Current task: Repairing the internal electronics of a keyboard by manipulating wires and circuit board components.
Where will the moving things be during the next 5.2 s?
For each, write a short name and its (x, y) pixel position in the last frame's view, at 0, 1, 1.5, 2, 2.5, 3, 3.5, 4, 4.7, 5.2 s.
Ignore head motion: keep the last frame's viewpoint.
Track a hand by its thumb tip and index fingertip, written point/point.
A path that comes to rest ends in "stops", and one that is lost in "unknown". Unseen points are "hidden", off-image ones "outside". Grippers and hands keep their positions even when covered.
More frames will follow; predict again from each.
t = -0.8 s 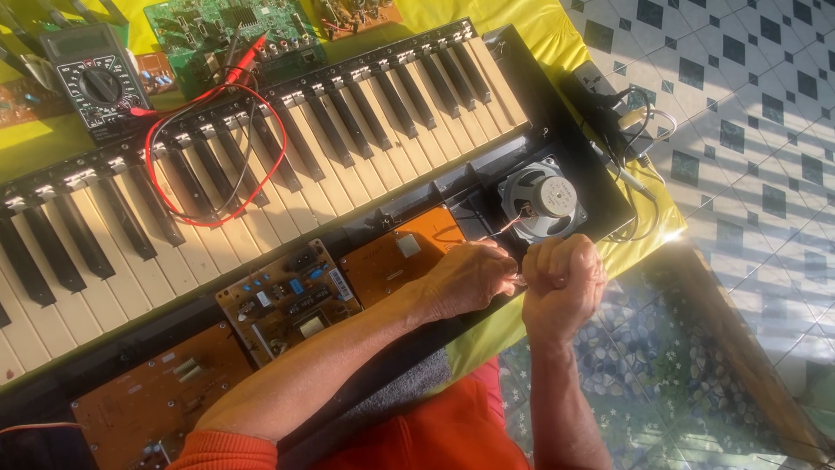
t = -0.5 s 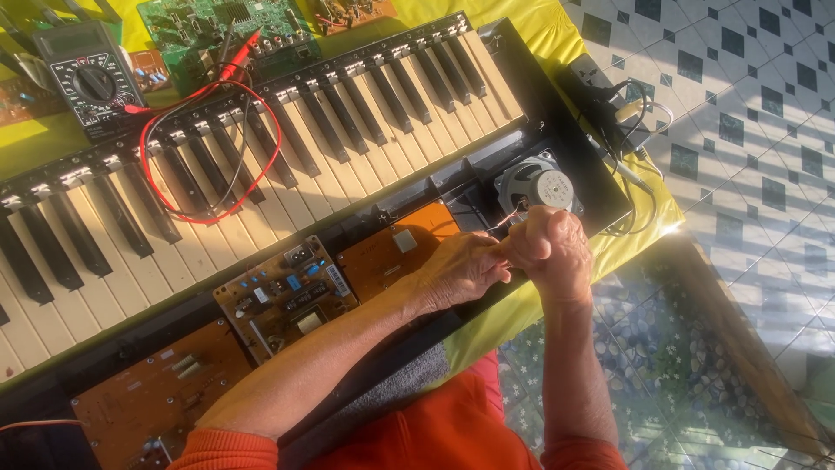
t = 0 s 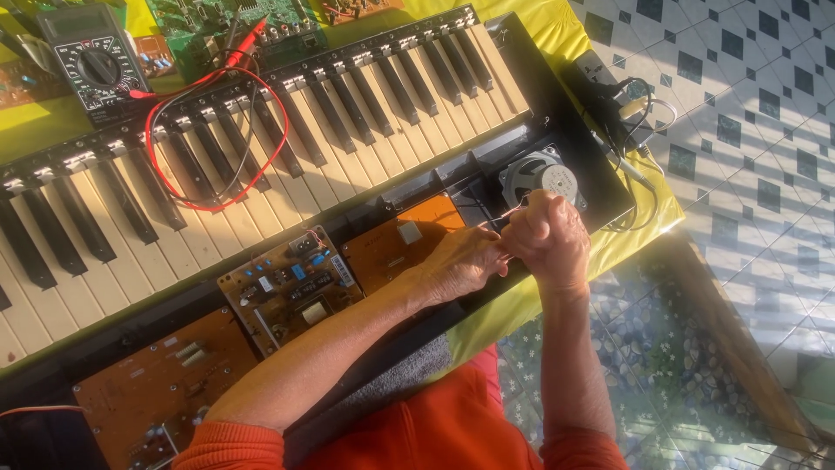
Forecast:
small metal wire cutter: hidden hidden (515, 267) (511, 269) (511, 269) (519, 265) (542, 264) (540, 260) (503, 221) hidden
left hand: (507, 263)/(507, 266) (496, 272)/(500, 268) (488, 271)/(493, 271) (491, 269)/(492, 270) (494, 270)/(492, 271) (492, 268)/(488, 270) (491, 253)/(482, 273) (483, 261)/(476, 281) (446, 207)/(457, 216) (449, 229)/(454, 237)
right hand: (558, 205)/(539, 239) (563, 215)/(532, 237) (578, 225)/(548, 253) (566, 235)/(550, 234) (561, 248)/(542, 244) (580, 240)/(565, 237) (613, 245)/(590, 261) (606, 239)/(589, 248) (562, 174)/(541, 181) (488, 191)/(464, 193)

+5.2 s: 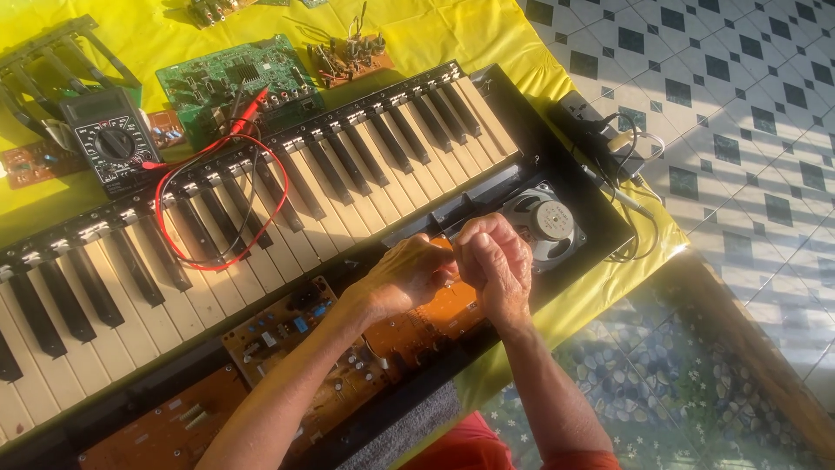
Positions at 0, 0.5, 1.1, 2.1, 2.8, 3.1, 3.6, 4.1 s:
small metal wire cutter: hidden hidden hidden hidden hidden (503, 251) (498, 270) hidden
left hand: (450, 271)/(455, 279) (450, 273)/(451, 280) (452, 282)/(447, 291) (457, 285)/(461, 284) (471, 275)/(462, 285) (472, 282)/(462, 285) (463, 284)/(468, 281) (462, 285)/(465, 280)
right hand: (481, 236)/(457, 240) (486, 240)/(462, 242) (472, 251)/(449, 261) (486, 221)/(472, 235) (481, 237)/(475, 227) (475, 258)/(504, 246) (467, 267)/(485, 248) (472, 264)/(479, 238)

